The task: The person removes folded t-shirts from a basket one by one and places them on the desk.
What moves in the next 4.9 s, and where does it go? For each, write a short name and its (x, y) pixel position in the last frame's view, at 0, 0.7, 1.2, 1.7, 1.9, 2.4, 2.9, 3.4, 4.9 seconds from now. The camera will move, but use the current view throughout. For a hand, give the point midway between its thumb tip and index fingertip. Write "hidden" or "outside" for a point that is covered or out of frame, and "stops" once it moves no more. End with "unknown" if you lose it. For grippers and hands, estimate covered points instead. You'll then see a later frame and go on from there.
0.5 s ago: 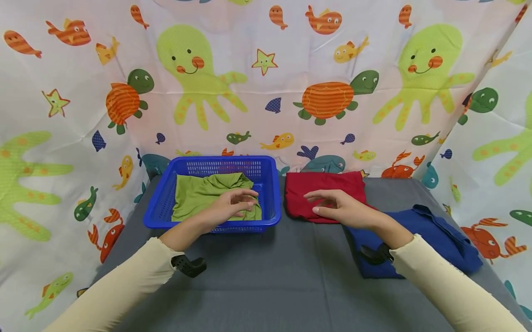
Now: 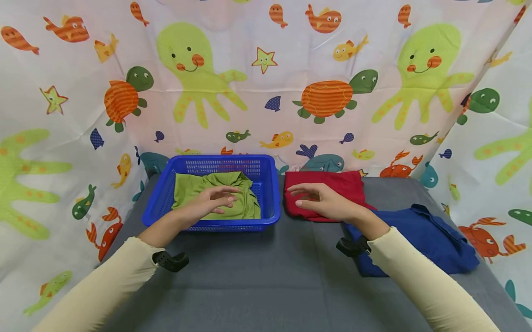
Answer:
left hand: (239, 193) (206, 185) (190, 178) (194, 184) (197, 188) (201, 189) (204, 196) (206, 195) (198, 179)
right hand: (293, 197) (256, 186) (244, 177) (241, 185) (241, 186) (243, 186) (240, 188) (238, 186) (236, 185)

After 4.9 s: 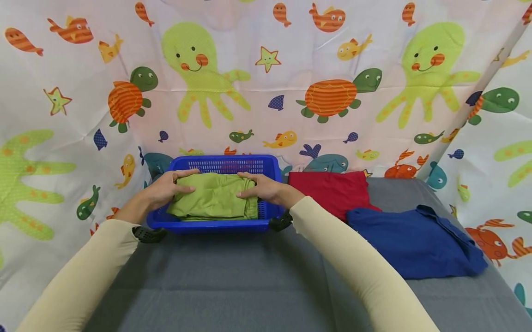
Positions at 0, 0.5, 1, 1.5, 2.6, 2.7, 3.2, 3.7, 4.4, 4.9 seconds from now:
folded lime-green garment: (214, 196) (217, 193) (223, 188) (233, 182) (283, 201) (288, 205) (305, 215) (320, 230) (334, 249) (328, 259)
left hand: (202, 179) (200, 174) (202, 169) (210, 163) (253, 184) (257, 186) (273, 197) (289, 210) (305, 234) (294, 247)
right hand: (240, 184) (245, 176) (252, 168) (265, 164) (314, 183) (319, 186) (334, 198) (350, 213) (359, 229) (353, 243)

